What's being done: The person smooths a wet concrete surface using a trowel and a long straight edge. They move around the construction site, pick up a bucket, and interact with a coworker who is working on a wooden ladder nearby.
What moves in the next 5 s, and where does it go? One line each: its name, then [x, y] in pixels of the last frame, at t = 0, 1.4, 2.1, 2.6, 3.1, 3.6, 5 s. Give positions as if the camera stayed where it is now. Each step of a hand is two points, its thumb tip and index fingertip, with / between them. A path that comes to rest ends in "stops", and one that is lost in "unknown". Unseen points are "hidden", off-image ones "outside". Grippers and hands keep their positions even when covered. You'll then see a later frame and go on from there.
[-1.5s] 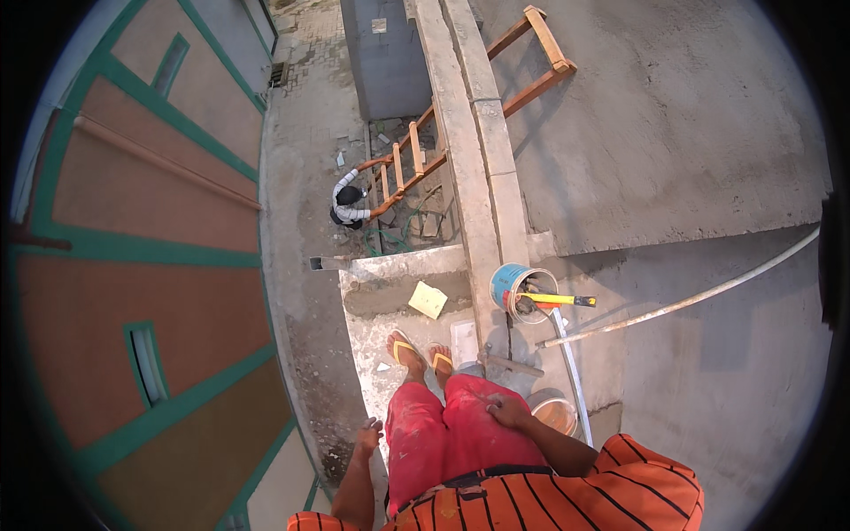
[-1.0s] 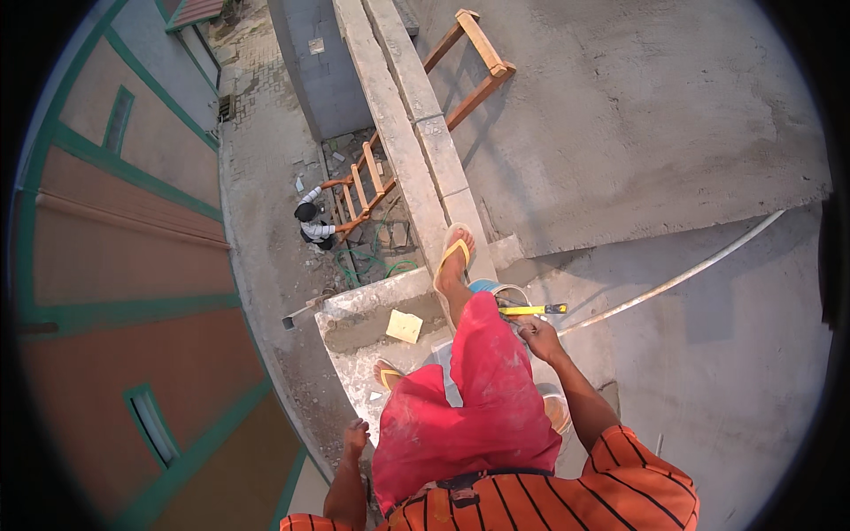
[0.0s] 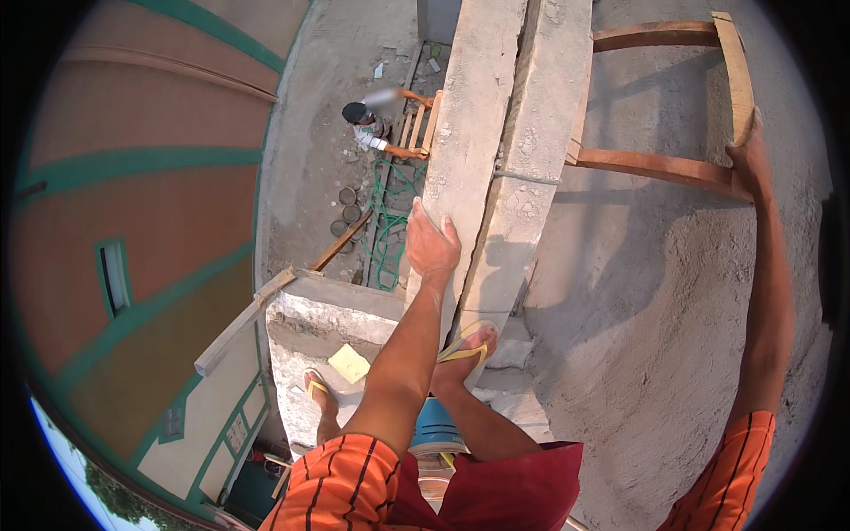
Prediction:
wooden ladder: [591, 158] [588, 161] [586, 165] [587, 166] [586, 165] [594, 165] [582, 175]
right hand: [727, 134]/[754, 106] [718, 148]/[743, 112] [720, 155]/[745, 120] [720, 156]/[745, 121] [730, 152]/[751, 119] [746, 157]/[764, 120] [710, 169]/[736, 135]

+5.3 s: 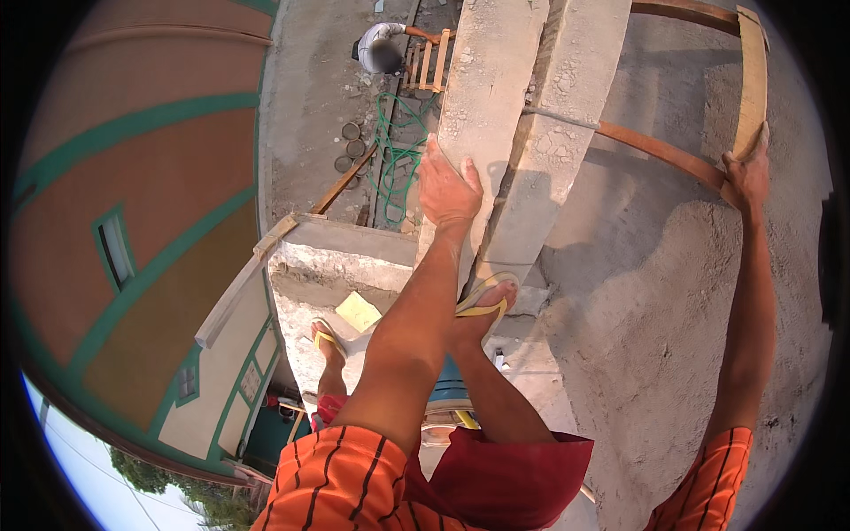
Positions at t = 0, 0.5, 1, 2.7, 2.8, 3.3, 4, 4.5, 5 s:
wooden ladder: [608, 130] [587, 171] [590, 171] [585, 191] [578, 203] [596, 166] [607, 143] stops
right hand: [732, 151]/[764, 123] [695, 215]/[740, 194] [698, 212]/[742, 189] [678, 243]/[722, 227] [671, 251]/[715, 237] [707, 195]/[748, 170] [724, 166]/[758, 139] [726, 155]/[758, 138] [727, 155]/[757, 139]

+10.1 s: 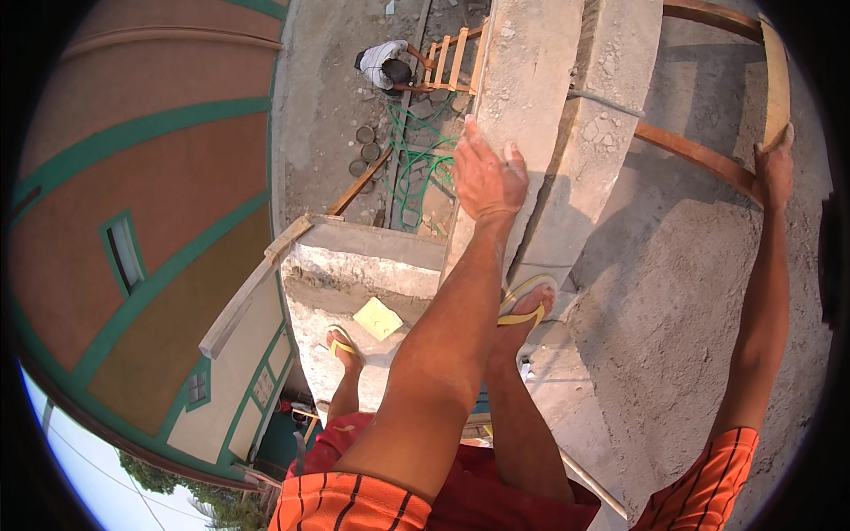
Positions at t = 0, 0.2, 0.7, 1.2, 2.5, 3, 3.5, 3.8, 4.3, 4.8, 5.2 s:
wooden ladder: [647, 133] [646, 133] [647, 133] [648, 133] [649, 132] [648, 131] [672, 80] [669, 58] [670, 45] [667, 48] [659, 86]

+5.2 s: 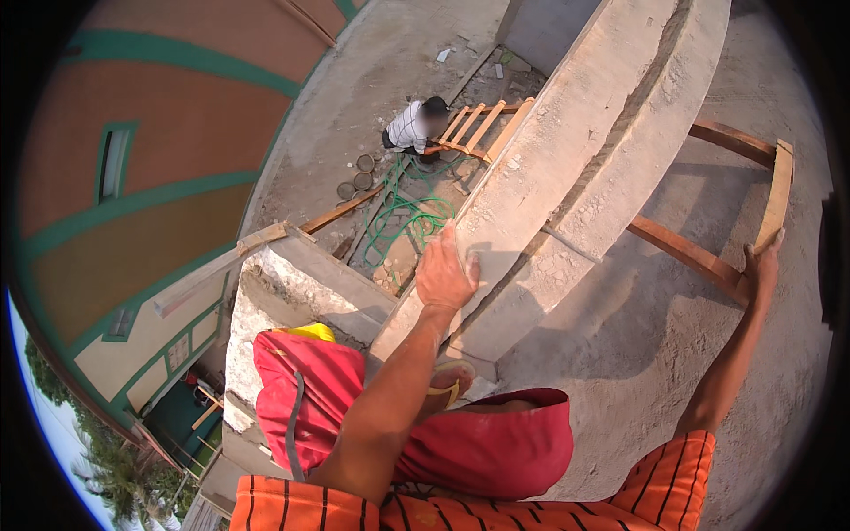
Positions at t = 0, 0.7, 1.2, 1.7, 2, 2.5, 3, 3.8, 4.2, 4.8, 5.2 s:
wooden ladder: [641, 227] [616, 259] [598, 260] [526, 167] [526, 167] [526, 167] [526, 167] [526, 167] [526, 167] hidden hidden
left hand: [474, 257]/[448, 220] [474, 256]/[448, 220] [469, 257]/[446, 221] [478, 253]/[450, 218] [472, 264]/[448, 224] [260, 388]/[261, 383] [250, 444]/[254, 440] [311, 475]/[320, 472] [311, 476]/[316, 471] [353, 490]/[359, 486] [366, 503]/[369, 498]
right hand: [755, 246]/[784, 231] [730, 299]/[763, 289] [717, 309]/[754, 299] [499, 524]/[536, 491] outside [359, 505]/[360, 491] [184, 293]/[180, 266] [210, 255]/[208, 237] [211, 235]/[202, 206] [168, 325]/[165, 309] [218, 444]/[220, 433]

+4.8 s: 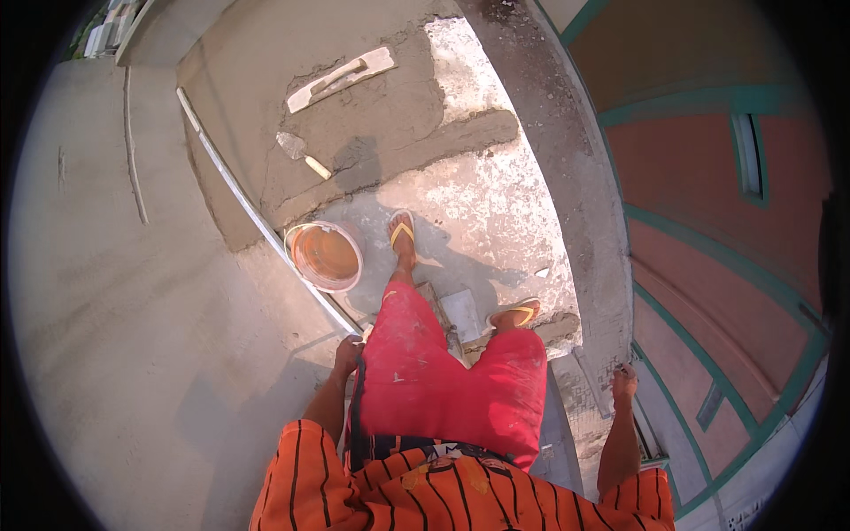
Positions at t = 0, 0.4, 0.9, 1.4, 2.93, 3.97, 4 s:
pale pink bucket with orange inside: [325, 255] [325, 255] [325, 255] [330, 249] [332, 181] [452, 143] [443, 142]
left hand: [362, 343]/[362, 340] [319, 321]/[321, 317] [376, 321]/[370, 317] [384, 322]/[377, 311] [379, 315]/[380, 309] [390, 309]/[388, 306] [390, 309]/[388, 306]
right hand: [613, 372]/[621, 363] [533, 322]/[537, 311] [465, 245]/[468, 234] [365, 256]/[377, 236] [372, 206]/[377, 208] [478, 178]/[483, 183] [477, 175]/[483, 181]

